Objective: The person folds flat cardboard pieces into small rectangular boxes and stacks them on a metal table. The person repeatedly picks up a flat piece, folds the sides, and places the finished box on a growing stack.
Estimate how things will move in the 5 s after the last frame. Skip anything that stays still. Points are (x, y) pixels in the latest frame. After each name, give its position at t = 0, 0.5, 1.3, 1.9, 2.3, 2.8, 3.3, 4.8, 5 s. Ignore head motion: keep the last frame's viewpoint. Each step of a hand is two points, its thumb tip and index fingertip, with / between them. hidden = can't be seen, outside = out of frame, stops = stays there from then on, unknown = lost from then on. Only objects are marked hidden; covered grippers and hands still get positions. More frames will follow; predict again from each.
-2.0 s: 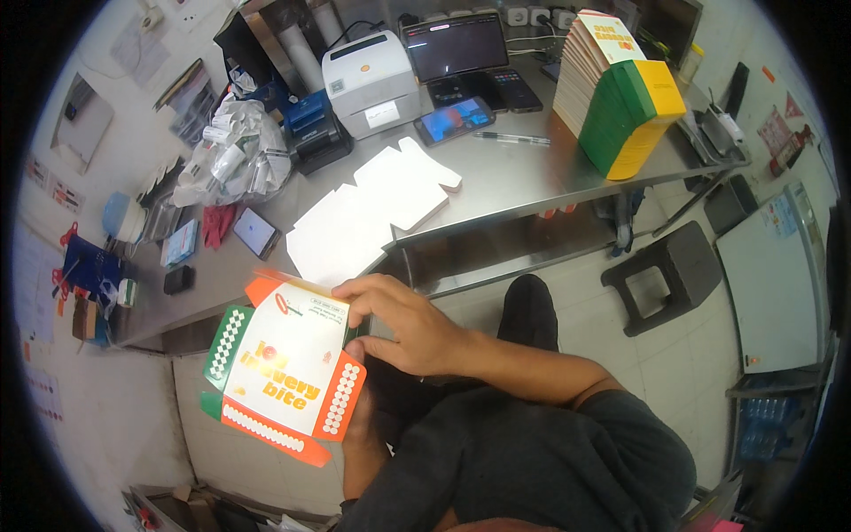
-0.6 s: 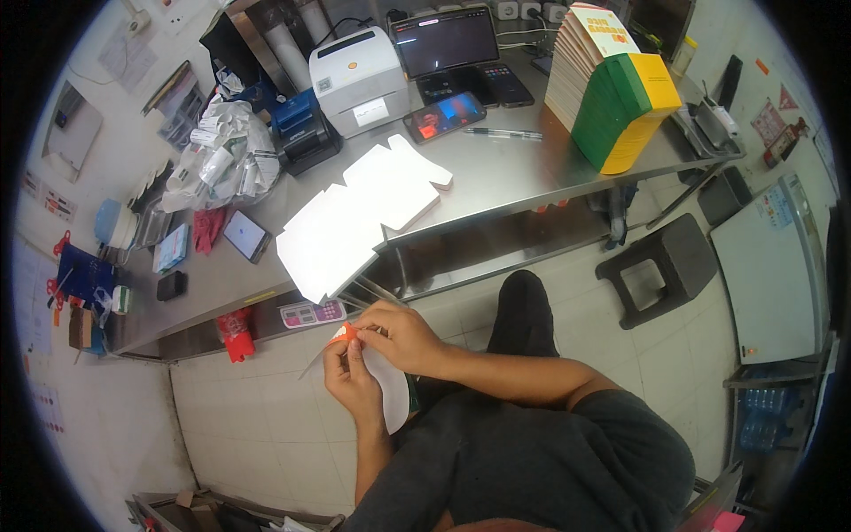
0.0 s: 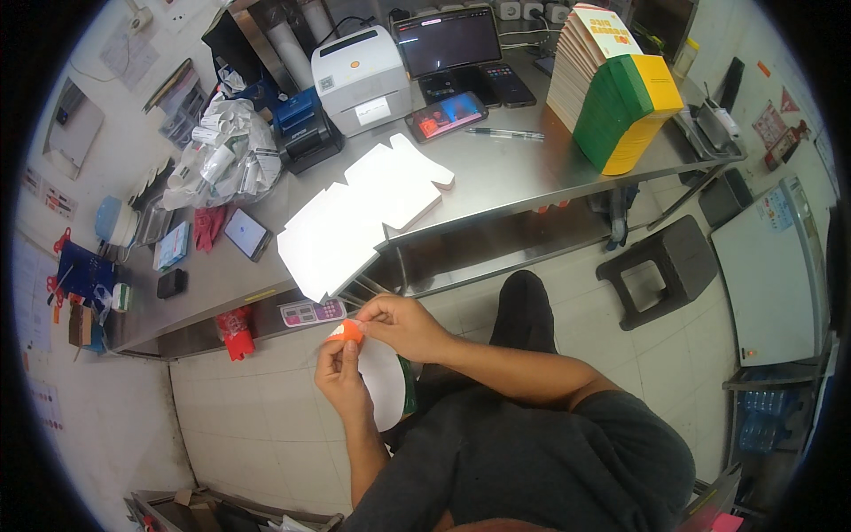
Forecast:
printed cardboard food box: (376, 372) (375, 369) (380, 366) (346, 350) (346, 350) (304, 349) (323, 282) (312, 385) (290, 358)
left hand: (349, 341)/(349, 339) (351, 341)/(351, 342) (350, 337)/(347, 330) (337, 346)/(333, 336) (343, 346)/(334, 333) (340, 365)/(327, 359) (342, 363)/(345, 357) (354, 337)/(354, 336) (349, 338)/(350, 337)
right hand: (362, 328)/(361, 325) (361, 330)/(357, 330) (360, 329)/(357, 330) (353, 343)/(353, 338) (355, 348)/(354, 342) (350, 355)/(338, 332) (375, 292)/(368, 284) (366, 333)/(365, 325) (366, 335)/(364, 330)

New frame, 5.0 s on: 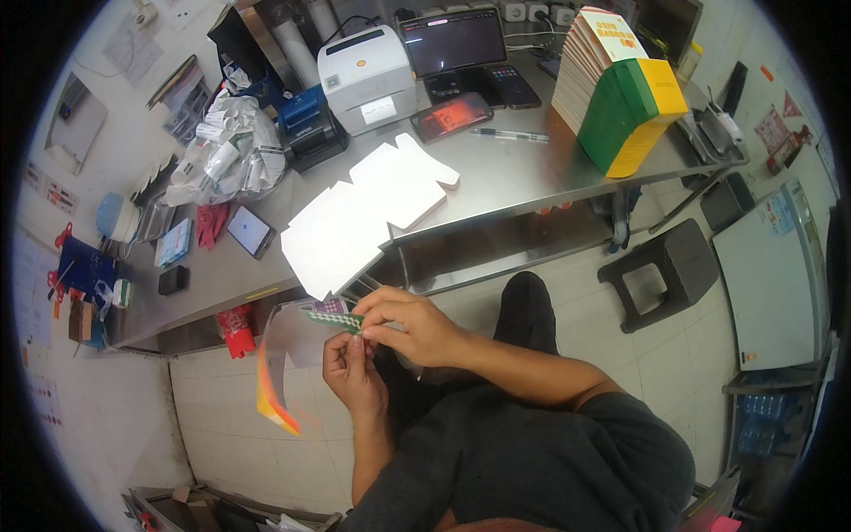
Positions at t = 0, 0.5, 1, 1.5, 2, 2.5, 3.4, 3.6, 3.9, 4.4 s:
printed cardboard food box: (293, 356) (298, 350) (300, 365) (264, 397) (259, 432) (287, 424) (327, 404) (328, 405) (333, 390) (381, 389)
left hand: (352, 337)/(353, 336) (364, 344)/(358, 340) (356, 354)/(351, 348) (318, 381)/(314, 375) (306, 433)/(303, 425) (328, 426)/(325, 421) (362, 432)/(349, 413) (363, 417)/(352, 399) (367, 403)/(363, 395) (376, 369)/(381, 367)
right hand: (370, 334)/(367, 329) (375, 333)/(374, 331) (367, 352)/(365, 345) (325, 383)/(320, 375) (312, 439)/(312, 432) (335, 444)/(331, 418) (367, 407)/(358, 396) (365, 401)/(357, 395) (369, 385)/(365, 381) (385, 366)/(389, 365)

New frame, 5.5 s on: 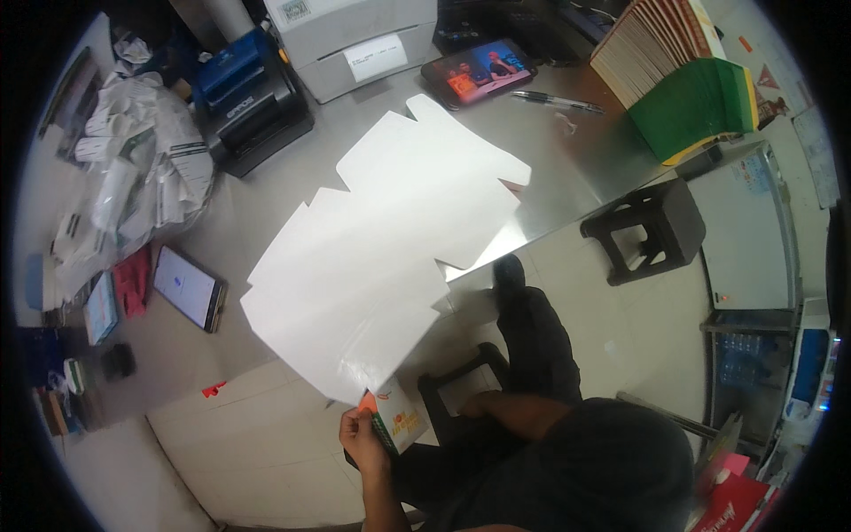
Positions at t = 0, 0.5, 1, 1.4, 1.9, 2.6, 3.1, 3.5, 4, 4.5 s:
printed cardboard food box: (395, 415) (431, 411) (470, 391) (465, 394) (477, 416) (478, 420) (472, 422) (470, 416) (487, 432) (491, 431)
dark plastic stool: (463, 380) (485, 364) (462, 357) hidden hidden hidden hidden hidden hidden hidden
left hand: (366, 410)/(368, 409) (395, 396)/(397, 399) (438, 384)/(439, 384) (495, 393)/(494, 392) (472, 395)/(473, 391) (470, 398)/(464, 391) (453, 407)/(453, 393) (474, 406)/(447, 400) (435, 432)/(435, 411) (463, 397)/(459, 394)
right hand: (454, 410)/(462, 403) (470, 405)/(487, 396) (465, 352)/(464, 340) (501, 382)/(489, 366) (494, 393)/(493, 388) (484, 395)/(480, 392) (487, 407)/(484, 400) (485, 416)/(462, 401) (491, 420)/(476, 413) (487, 404)/(479, 395)

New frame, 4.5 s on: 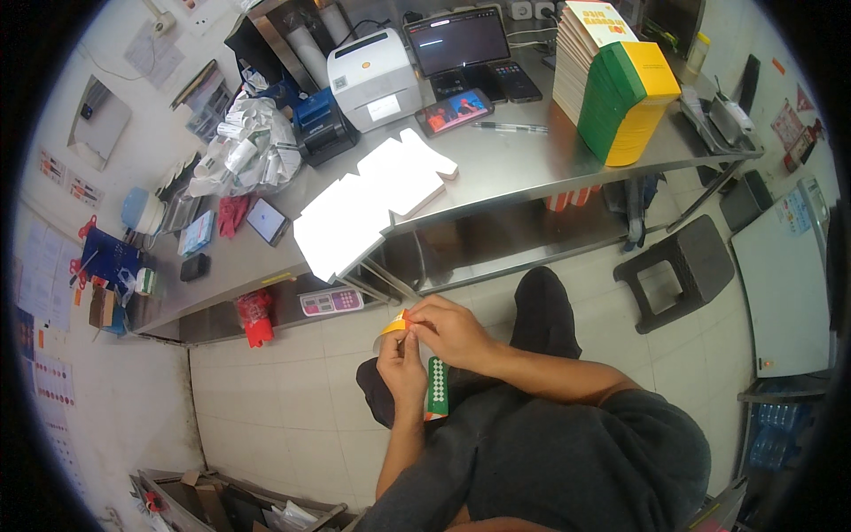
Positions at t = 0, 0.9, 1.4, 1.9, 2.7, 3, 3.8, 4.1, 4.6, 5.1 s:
printed cardboard food box: (423, 366) (407, 351) (397, 331) (449, 319) (432, 361) (435, 360) (440, 358) (432, 358) (419, 346) (404, 331)
left hand: (412, 333)/(411, 331) (395, 339)/(387, 331) (407, 344)/(396, 339) (439, 370)/(437, 372) (369, 341)/(388, 321) (381, 323)/(394, 318) (396, 326)/(408, 321) (411, 345)/(411, 334) (416, 343)/(404, 338) (390, 348)/(400, 344)
right hand: (415, 327)/(413, 320) (411, 335)/(407, 331) (416, 337)/(411, 314) (457, 289)/(453, 282) (421, 295)/(398, 304) (410, 303)/(395, 311) (418, 300)/(423, 312) (416, 306)/(418, 317) (421, 336)/(426, 335) (434, 346)/(420, 322)

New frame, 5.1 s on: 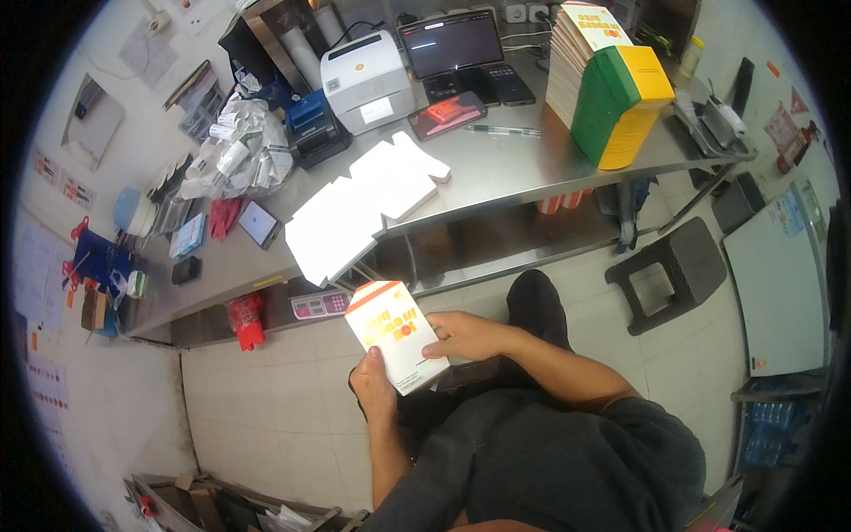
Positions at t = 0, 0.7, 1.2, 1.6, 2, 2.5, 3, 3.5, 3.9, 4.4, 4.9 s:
printed cardboard food box: (396, 335) (426, 307) (637, 45) (605, 59) (602, 64) (590, 64) (595, 63) (616, 60) stops
printed cardboard food box: hidden hidden hidden hidden hidden (363, 202) (363, 202) (363, 202) (365, 199) (350, 192) (345, 170)
left hand: (383, 352)/(392, 348) (424, 324)/(414, 301) (441, 323)/(427, 299) (440, 329)/(426, 306) (450, 324)/(440, 302) (447, 319)/(439, 297) (436, 328)/(427, 307) (345, 260)/(332, 239) (336, 266)/(329, 246) (297, 241)/(293, 239) (364, 317)/(349, 295)
right hand: (427, 350)/(413, 326) (438, 302)/(436, 290) (653, 32)/(644, 34) (603, 41)/(615, 51) (586, 39)/(595, 41) (565, 50)/(573, 51) (573, 44)/(592, 49) (497, 262)/(499, 260) (497, 331)/(501, 329) (499, 328)/(502, 326) (371, 329)/(358, 292)

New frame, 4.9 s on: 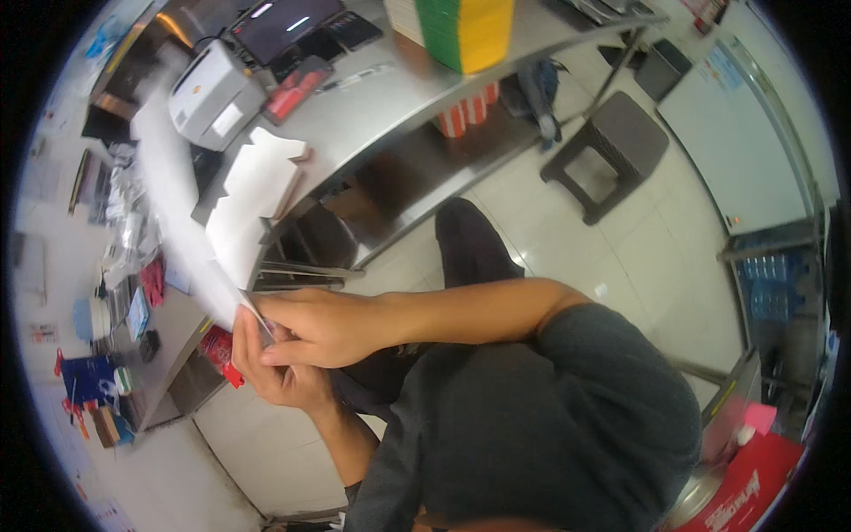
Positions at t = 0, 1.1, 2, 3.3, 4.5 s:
printed cardboard food box: (179, 213) (255, 324) (218, 341) (255, 378) (289, 391)
left hand: (269, 329)/(245, 316) (273, 340)/(270, 333) (303, 347)/(296, 341) (302, 383)/(293, 349) (321, 358)/(301, 343)
right hand: (272, 341)/(249, 311) (296, 331)/(283, 322) (307, 340)/(304, 337) (334, 366)/(299, 352) (324, 340)/(320, 337)

